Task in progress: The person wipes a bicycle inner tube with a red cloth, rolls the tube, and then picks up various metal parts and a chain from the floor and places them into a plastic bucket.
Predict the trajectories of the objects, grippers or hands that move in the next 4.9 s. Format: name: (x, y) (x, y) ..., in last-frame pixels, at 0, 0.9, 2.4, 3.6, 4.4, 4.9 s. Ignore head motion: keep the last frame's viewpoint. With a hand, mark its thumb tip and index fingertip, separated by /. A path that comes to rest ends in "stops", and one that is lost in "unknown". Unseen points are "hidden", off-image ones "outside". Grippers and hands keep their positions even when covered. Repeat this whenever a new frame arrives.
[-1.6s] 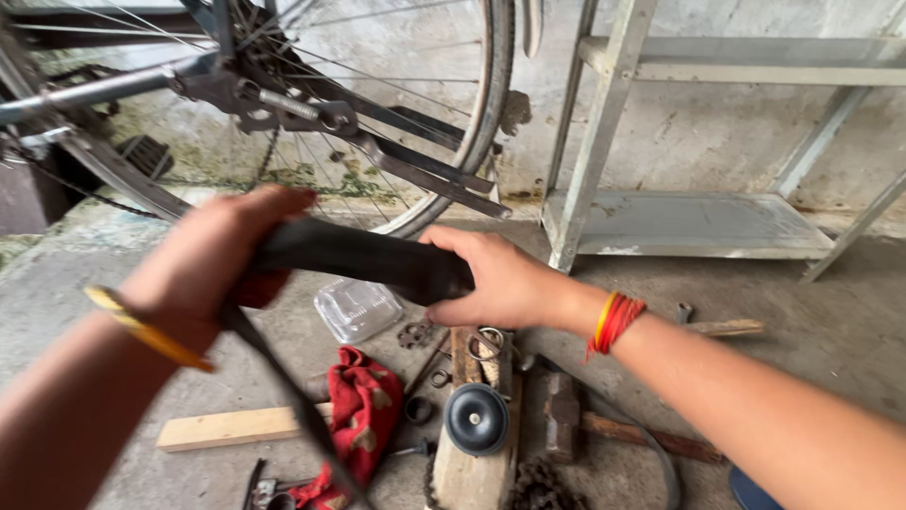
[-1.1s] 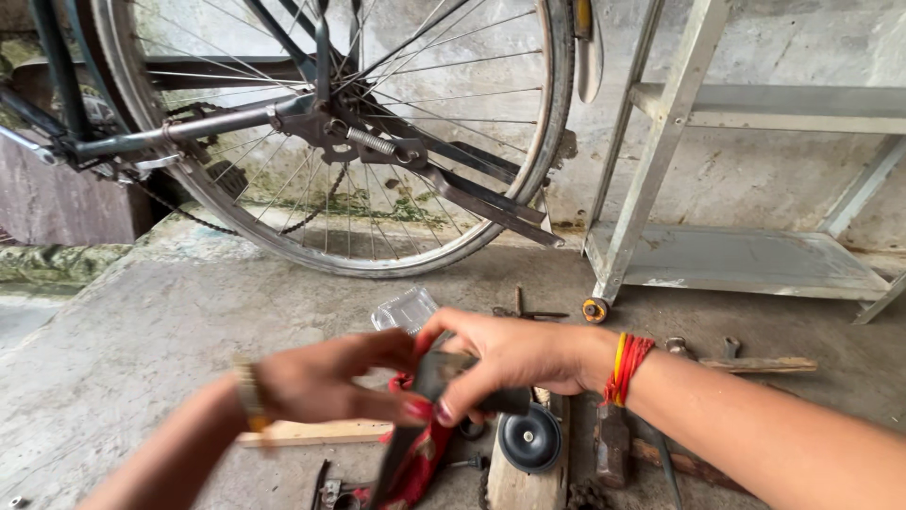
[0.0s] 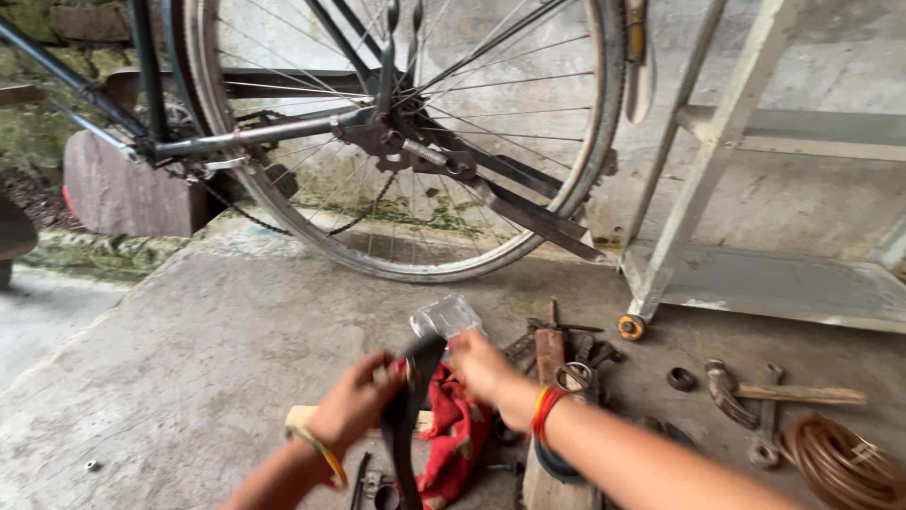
black rubber inner tube: (405, 397) (436, 313) (422, 286) (422, 261) (421, 259) (407, 310)
red cloth: (453, 432) (477, 285) (445, 295) (443, 382) (424, 336) (409, 434)
left hand: (405, 368)/(411, 366) (415, 307)/(419, 312) (414, 230)/(425, 218) (386, 202)/(389, 194) (410, 244)/(413, 212) (367, 227)/(358, 211)
right hand: (447, 368)/(442, 363) (485, 256)/(462, 284) (451, 333)/(448, 290) (455, 395)/(461, 324) (433, 337)/(428, 287) (409, 443)/(400, 388)

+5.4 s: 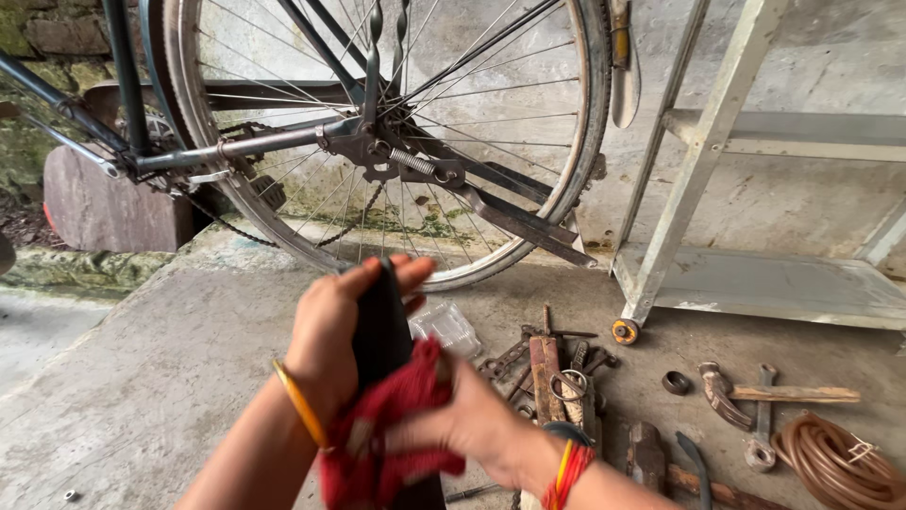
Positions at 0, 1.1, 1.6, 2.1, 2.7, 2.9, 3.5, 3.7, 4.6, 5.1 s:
black rubber inner tube: (382, 333) (353, 347) (388, 318) (331, 324) (383, 300) (322, 317) (344, 301) (344, 301) (436, 355) (407, 335)
red cloth: (389, 425) (396, 480) (405, 388) (403, 450) (406, 386) (422, 428) (424, 454) (433, 473) hidden hidden
left hand: (368, 263)/(398, 266) (303, 200)/(317, 207) (376, 277)/(399, 273) (280, 220)/(303, 202) (370, 242)/(384, 240) (251, 196)/(261, 193) (262, 190)/(276, 203) (254, 174)/(269, 192) (431, 259)/(431, 275) (364, 198)/(382, 220)
right hand: (378, 443)/(368, 392) outside/(387, 459) (400, 386)/(388, 366) (420, 466)/(408, 422) (417, 388)/(404, 366) (431, 434)/(414, 397) (438, 473)/(427, 424) (456, 500)/(452, 440) (443, 341)/(404, 282) (402, 311)/(386, 300)

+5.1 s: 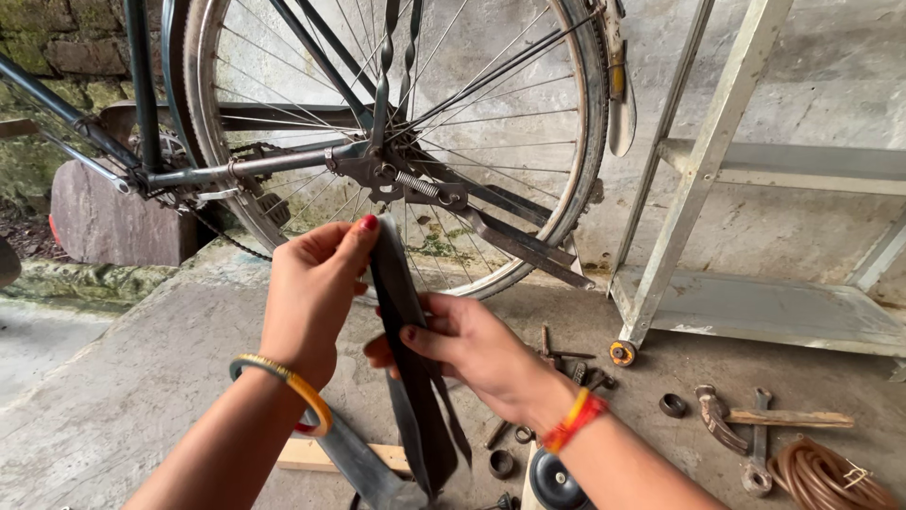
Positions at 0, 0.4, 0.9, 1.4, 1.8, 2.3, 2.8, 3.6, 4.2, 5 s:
black rubber inner tube: (408, 354) (390, 342) (412, 306) (418, 307) (426, 313) (424, 342) (408, 346) (384, 342) (387, 343) (419, 339)
left hand: (370, 221)/(386, 242) (380, 272)/(403, 276) (437, 336)/(441, 338) (438, 376)/(421, 330) (430, 360)/(435, 345) (429, 350)/(402, 283) (411, 323)/(385, 256) (390, 284)/(370, 228) (399, 270)/(354, 216) (414, 355)/(402, 367)
right hand: (403, 331)/(388, 320) (397, 265)/(392, 253) (399, 265)/(407, 252) (411, 265)/(407, 251) (437, 246)/(433, 235) (436, 293)/(430, 294) (423, 284)/(400, 276) (396, 291)/(378, 285) (365, 386)/(347, 334) (409, 319)/(397, 311)

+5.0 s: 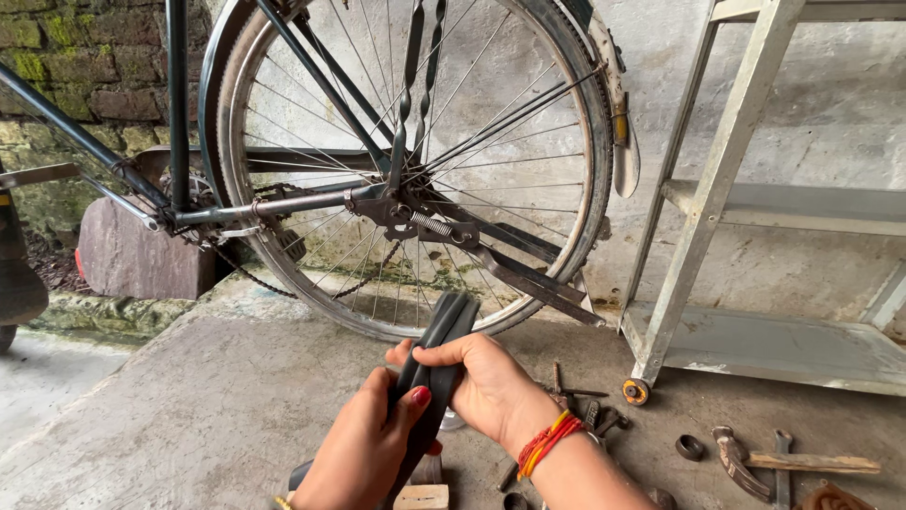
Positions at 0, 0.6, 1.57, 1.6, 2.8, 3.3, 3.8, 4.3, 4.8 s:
black rubber inner tube: (432, 371) (402, 402) (446, 375) (447, 376) (450, 388) (416, 436) (407, 423) (410, 427) (394, 397)
left hand: (427, 388)/(415, 400) (410, 371)/(404, 362) (449, 450)/(439, 367) (451, 457)/(443, 371) (437, 450)/(412, 431) (377, 452)/(389, 412) (366, 393)/(381, 368) (381, 399)/(400, 370) (411, 467)/(421, 365)
right hand: (423, 352)/(410, 343) (415, 352)/(386, 326) (457, 308)/(437, 307) (461, 305)/(440, 306) (441, 324)/(430, 344) (411, 384)/(396, 399) (409, 441)/(420, 413) (430, 456)/(427, 421) (426, 425)/(416, 356)

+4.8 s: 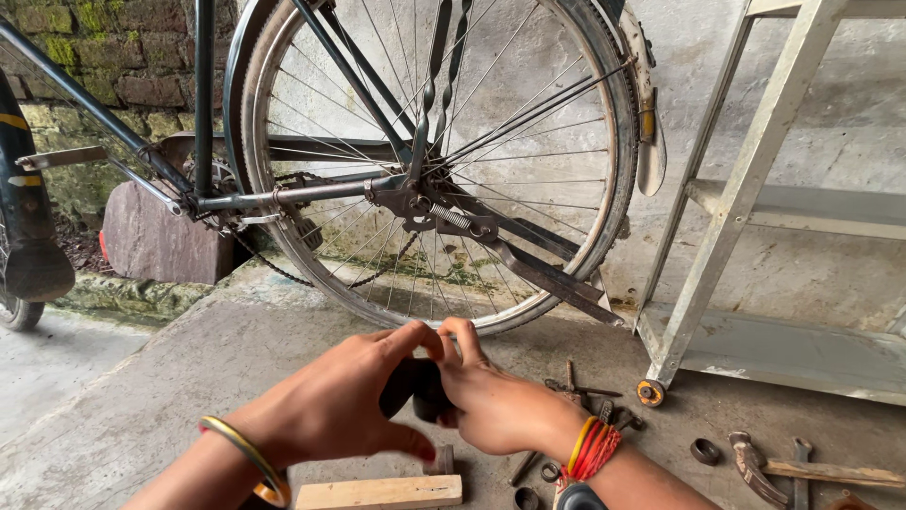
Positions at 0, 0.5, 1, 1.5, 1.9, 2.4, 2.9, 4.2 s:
black rubber inner tube: (418, 388) (411, 392) (417, 369) (418, 380) (408, 389) (401, 375) (419, 337) (362, 438)
left hand: (436, 457)/(447, 358) (425, 420)/(405, 389) (387, 385)/(384, 376) (423, 426)/(428, 429) (365, 360)/(398, 406) (414, 380)/(411, 388) (390, 377)/(417, 381) (364, 424)/(366, 426)
right hand: (447, 418)/(438, 349) (432, 431)/(425, 388) (405, 435)/(420, 279) (406, 445)/(393, 349) (431, 433)/(405, 349) (449, 383)/(388, 319) (391, 395)/(373, 346) (422, 442)/(365, 384)

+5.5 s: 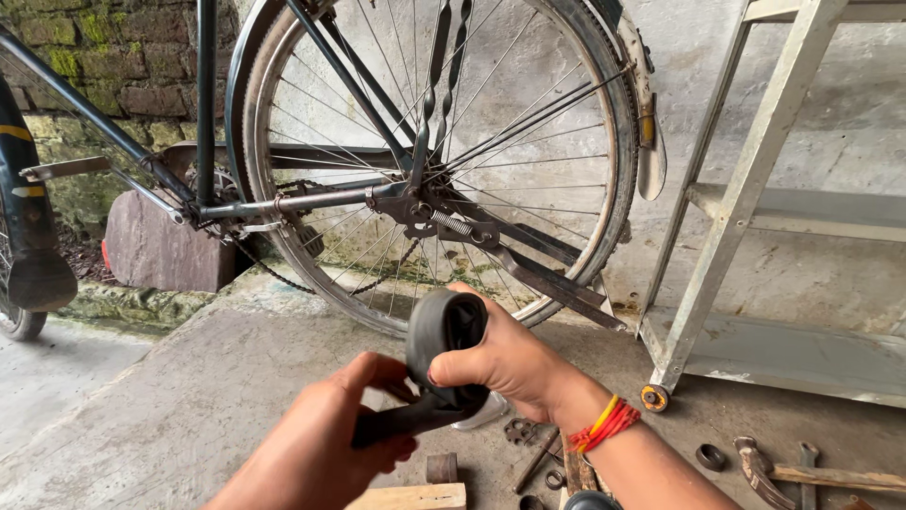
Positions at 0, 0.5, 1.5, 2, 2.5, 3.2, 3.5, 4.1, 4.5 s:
black rubber inner tube: (444, 354) (452, 378) (425, 387) (418, 400) (420, 412) (427, 376) (451, 377) (489, 363) (458, 381)
left hand: (406, 450)/(409, 386) (412, 426)/(439, 393) (430, 363)/(409, 362) (437, 382)/(403, 383) (427, 368)/(424, 398) (426, 380)/(400, 345) (463, 480)/(462, 431) (407, 437)/(400, 357) (449, 421)/(457, 324)
right hand: (435, 375)/(422, 323) (459, 388)/(414, 340) (411, 412)/(398, 385) (418, 424)/(402, 396) (416, 419)/(399, 395) (430, 393)/(420, 368) (478, 351)/(437, 356) (533, 329)/(459, 332) (489, 329)/(422, 350)

